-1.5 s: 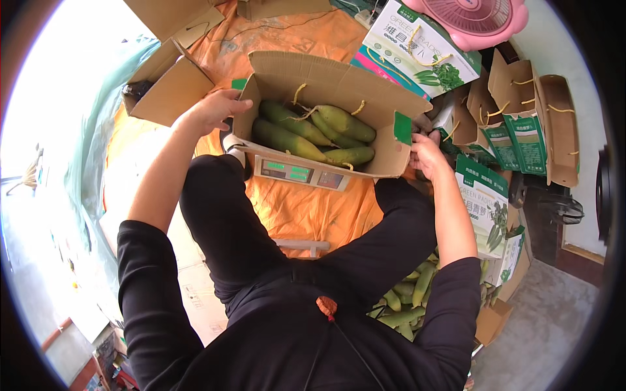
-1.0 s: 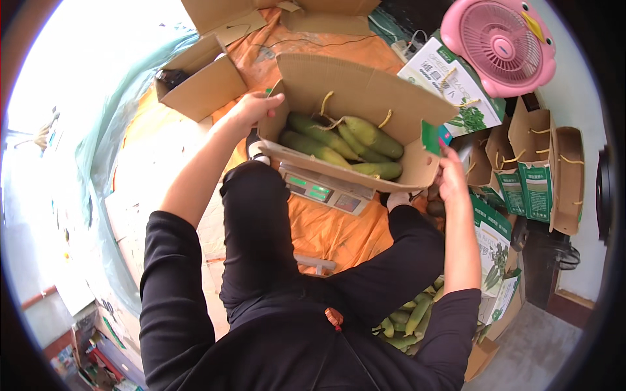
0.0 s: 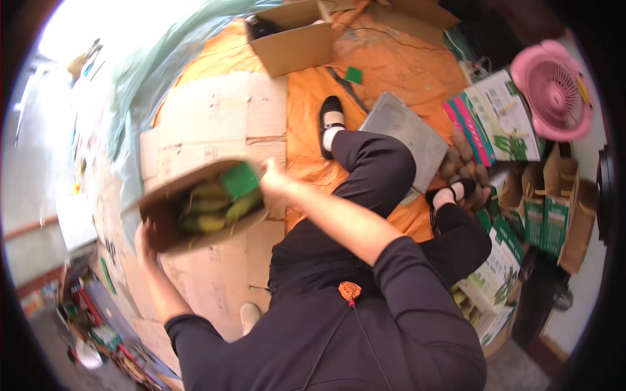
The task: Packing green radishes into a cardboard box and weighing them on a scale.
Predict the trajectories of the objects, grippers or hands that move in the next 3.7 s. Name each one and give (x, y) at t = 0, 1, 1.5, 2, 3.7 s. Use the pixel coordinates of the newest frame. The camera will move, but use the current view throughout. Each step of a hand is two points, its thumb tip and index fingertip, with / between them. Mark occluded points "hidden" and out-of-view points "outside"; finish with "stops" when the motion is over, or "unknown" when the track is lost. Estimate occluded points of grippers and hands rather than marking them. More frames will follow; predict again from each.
cardboard radish gift box with green flaps: (201, 205) (317, 288) hidden hidden hidden
green and white cardboard radish box with yellow handles: (492, 269) (492, 269) (501, 272) (481, 264) (440, 285)
left hand: (132, 236)/(133, 232) (154, 168)/(155, 163) (180, 104)/(181, 91) (294, 74)/(297, 59) (396, 67)/(405, 52)
right hand: (248, 185)/(246, 174) (428, 118)/(419, 106) (500, 238)/(501, 235) (493, 307)/(495, 316) (441, 343)/(438, 340)

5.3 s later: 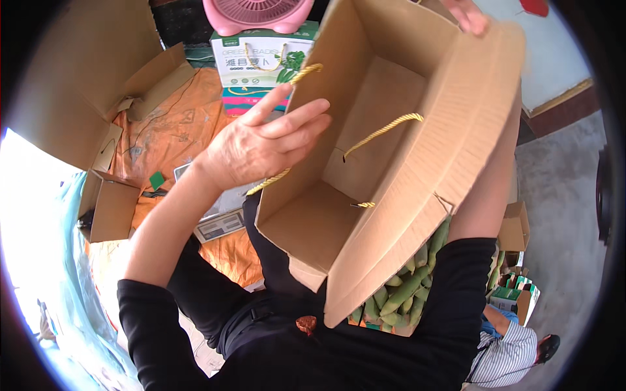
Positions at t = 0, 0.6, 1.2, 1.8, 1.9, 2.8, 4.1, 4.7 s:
green and white cardboard radish box with yellow handles: (381, 152) (169, 136) (196, 158) (191, 159) (198, 165) stops
green radish: hidden hidden hidden hidden hidden (354, 212) (335, 229) (351, 218)
left hand: (282, 143)/(304, 135) (164, 188)/(165, 180) (214, 189)/(217, 183) (221, 161)/(219, 158) (202, 164)/(197, 157) (185, 203)/(176, 178) (194, 207)/(194, 201) (199, 209)/(200, 205)
right hand: (476, 17)/(457, 8) (341, 59)/(335, 50) (327, 207)/(323, 204) (323, 220)/(320, 218) (324, 223)/(320, 221) (307, 250)/(307, 246) (340, 238)/(347, 239) (346, 228)/(348, 229)

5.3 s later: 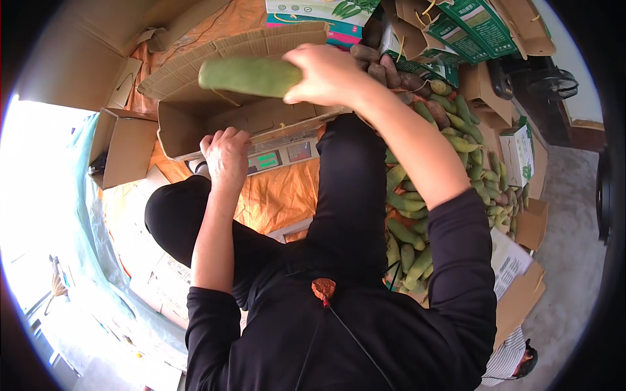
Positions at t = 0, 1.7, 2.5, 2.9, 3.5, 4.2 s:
green and white cardboard radish box with yellow handles: hidden (461, 128) (474, 119) (450, 82) (431, 120) (432, 118)
green radish: (251, 76) (239, 114) stops
right hand: (294, 93)/(293, 71) (430, 170)/(434, 170) (483, 149)/(480, 143) (445, 95)/(439, 94) (412, 164)/(412, 163) (427, 170)/(428, 172)

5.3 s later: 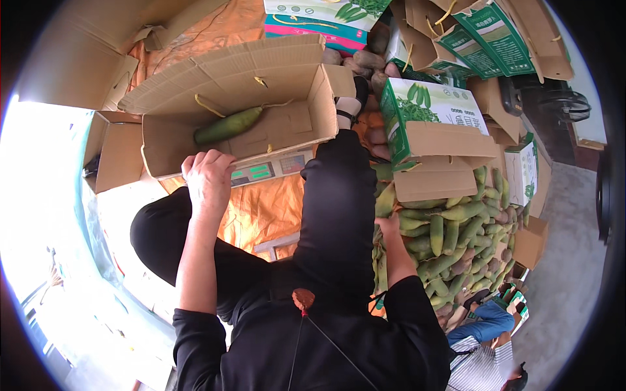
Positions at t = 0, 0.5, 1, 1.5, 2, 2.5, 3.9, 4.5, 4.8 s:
green radish: (385, 201) (418, 228) (371, 50) (257, 141) (281, 131) stops
green radish: hidden hidden hidden hidden hidden hidden (244, 103) (250, 144) (250, 144)
left hand: (229, 168)/(232, 161) (231, 166)/(235, 159) (234, 169)/(236, 164) (233, 165)/(238, 162) (225, 161)/(228, 152) (214, 167)/(217, 158) (234, 164)/(237, 162) (229, 164)/(232, 158) (223, 165)/(226, 156)
right hand: (375, 219)/(391, 209) (410, 241)/(422, 228) (384, 121)/(393, 58) (261, 134)/(254, 118) (410, 159)/(409, 148) (372, 245)/(377, 242) (249, 61)/(246, 87) (376, 101)/(363, 96) (399, 190)/(397, 190)

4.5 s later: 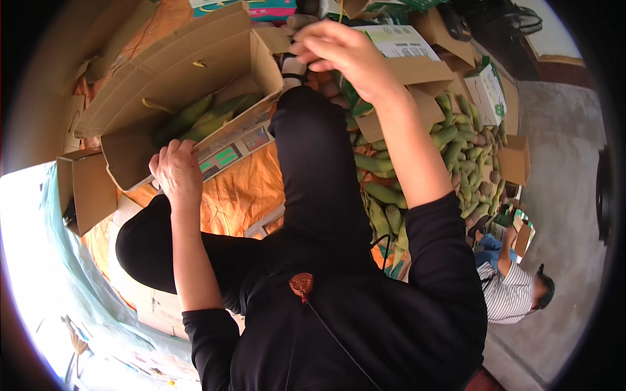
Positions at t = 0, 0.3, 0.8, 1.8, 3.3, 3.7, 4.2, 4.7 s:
green radish: hidden hidden hidden (373, 127) (221, 94) stops
green radish: (372, 164) (372, 164) (372, 164) (372, 164) (373, 166) (367, 166) (373, 168) (388, 158)
left hand: (190, 154)/(191, 147) (185, 158)/(185, 148) (184, 160)/(184, 152) (189, 156)/(190, 150) (187, 157)/(187, 149) (189, 158)/(189, 152) (190, 160)/(190, 153) (162, 178)/(146, 146)
right hand: (308, 42)/(296, 43) (365, 132)/(363, 133) (338, 182)/(338, 172) (370, 136)/(382, 118) (381, 165)/(380, 169) (389, 161)/(392, 164) (388, 163)/(394, 163) (374, 167)/(381, 160)

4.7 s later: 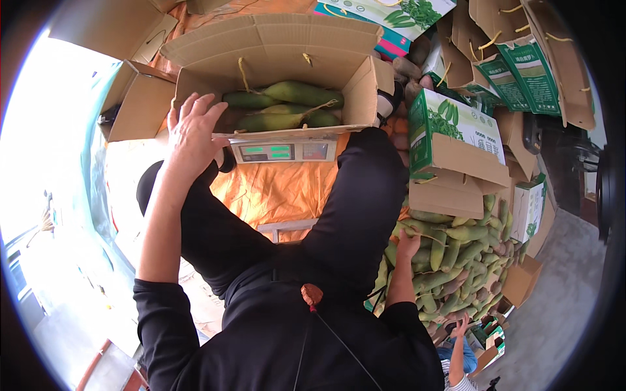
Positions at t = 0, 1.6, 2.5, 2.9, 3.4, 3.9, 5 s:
green radish: (419, 229) (263, 102) stops
green radish: hidden hidden (407, 294) (410, 292) (425, 247) (369, 75) (307, 115)
green radish: hidden (399, 259) (399, 259) (399, 259) (399, 259) (399, 259) (405, 226)
left hand: (222, 140)/(224, 103) (202, 136)/(206, 90) (214, 137)/(212, 86) (218, 141)/(217, 93) (219, 140)/(219, 106) (219, 138)/(217, 129) (210, 103)/(204, 101)
right hand: (403, 231)/(412, 228) (412, 211)/(411, 211) (438, 274)/(453, 283) (432, 274)/(426, 280) (410, 259)/(415, 253) (402, 116)/(410, 84) (397, 240)/(414, 235)

